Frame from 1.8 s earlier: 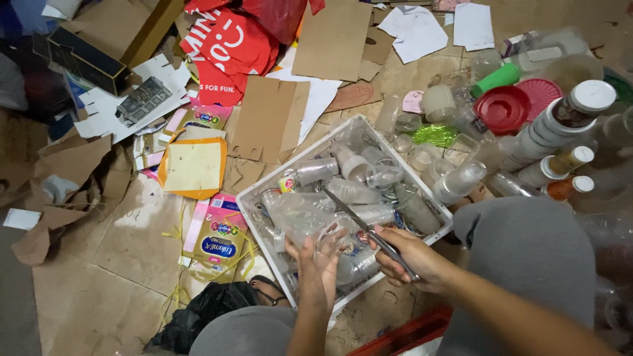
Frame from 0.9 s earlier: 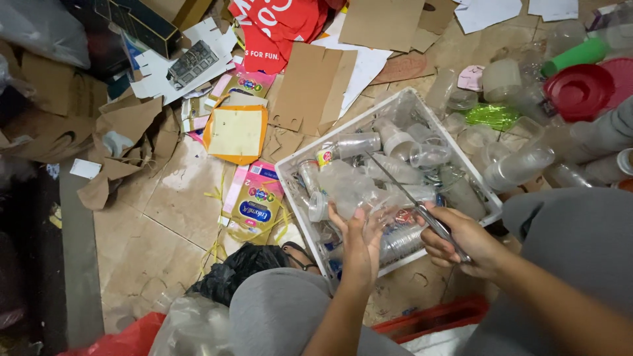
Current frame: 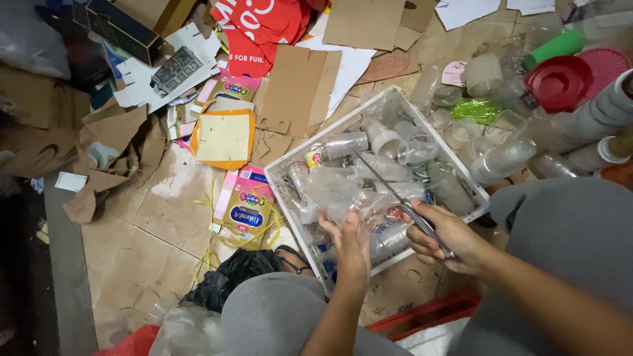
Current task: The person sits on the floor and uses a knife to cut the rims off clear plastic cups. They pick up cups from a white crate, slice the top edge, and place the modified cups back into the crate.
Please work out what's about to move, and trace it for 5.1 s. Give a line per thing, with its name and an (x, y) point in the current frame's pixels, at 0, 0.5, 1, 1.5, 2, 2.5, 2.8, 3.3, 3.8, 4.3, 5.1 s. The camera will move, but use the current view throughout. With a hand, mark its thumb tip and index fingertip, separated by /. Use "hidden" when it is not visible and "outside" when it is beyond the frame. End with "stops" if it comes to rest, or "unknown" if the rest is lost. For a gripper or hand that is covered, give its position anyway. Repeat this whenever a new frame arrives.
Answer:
left hand: (347, 220)/(323, 214) (348, 212)/(322, 206) (345, 210)/(322, 205) (359, 212)/(322, 204) (347, 210)/(312, 205) (353, 206)/(313, 200) (364, 209)/(322, 202) (347, 209)/(314, 207) (360, 207)/(322, 204) (353, 206)/(320, 206) (364, 205)/(327, 199)

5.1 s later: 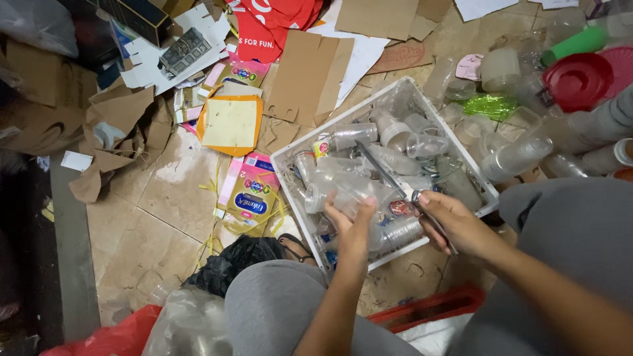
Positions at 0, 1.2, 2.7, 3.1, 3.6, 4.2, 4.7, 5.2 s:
clear plastic cup: (348, 187) (349, 187) (356, 186) (348, 186) (360, 186) (373, 195) (374, 193) (380, 196)
left hand: (374, 197)/(335, 191) (369, 200)/(330, 201) (368, 202)/(333, 195) (356, 201)/(321, 198) (366, 202)/(331, 198) (360, 207)/(348, 194) (364, 196)/(343, 183) (373, 203)/(358, 183)

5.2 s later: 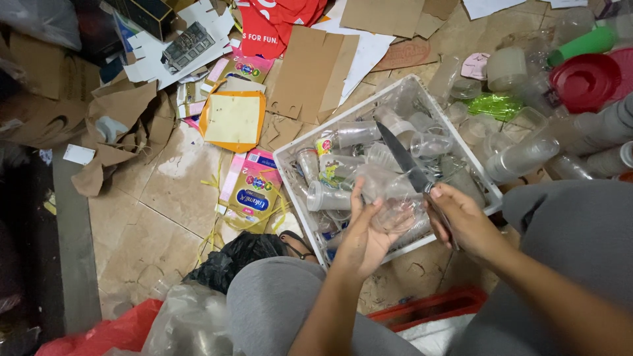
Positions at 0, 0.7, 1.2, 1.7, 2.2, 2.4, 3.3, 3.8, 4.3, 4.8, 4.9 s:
kitchen knife with dark handle: (419, 182) (415, 186) (414, 186) (414, 184) (417, 182) (422, 177) (461, 163) (468, 161) (470, 162) (467, 162) (463, 170)
clear plastic cup: (386, 194) (381, 192) (382, 192) (383, 191) (377, 184) (370, 179) (381, 184) (379, 178) (393, 178) (389, 184) (378, 188)
left hand: (379, 200)/(363, 180) (369, 195)/(354, 177) (367, 194)/(356, 176) (370, 194)/(357, 174) (386, 200)/(353, 172) (394, 203)/(348, 166) (415, 234)/(377, 195) (398, 218)/(344, 190) (408, 212)/(396, 199) (404, 215)/(394, 209) (401, 216)/(397, 214)
right hand: (437, 191)/(429, 206) (432, 194)/(423, 210) (430, 196)/(418, 207) (431, 194)/(417, 206) (436, 191)/(423, 208) (441, 188)/(426, 198) (436, 205)/(452, 189) (434, 201)/(456, 188) (433, 195)/(456, 186) (432, 200)/(455, 190) (434, 202)/(453, 191)

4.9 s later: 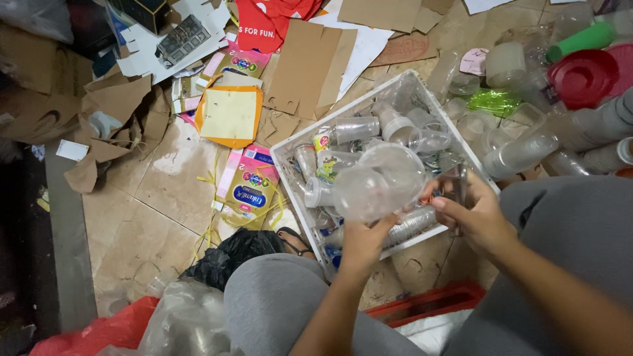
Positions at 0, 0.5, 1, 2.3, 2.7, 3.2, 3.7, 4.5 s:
kitchen knife with dark handle: (462, 166) (444, 162) (431, 163) (421, 172) (434, 165) (422, 177) (414, 183) (414, 184)
clear plastic cup: (377, 184) (354, 163) (351, 161) (364, 159) (363, 156) (360, 155) (351, 156) (343, 163)
left hand: (400, 212)/(395, 210) (387, 207)/(381, 190) (383, 208)/(380, 187) (373, 204)/(364, 186) (381, 207)/(354, 178) (378, 207)/(361, 180) (372, 202)/(361, 180) (374, 206)/(366, 188)
right hand: (432, 199)/(452, 188) (440, 192)/(439, 185) (439, 183)/(430, 189) (443, 181)/(429, 194) (451, 178)/(424, 185) (441, 183)/(424, 191) (435, 188)/(422, 197) (432, 188)/(419, 202)

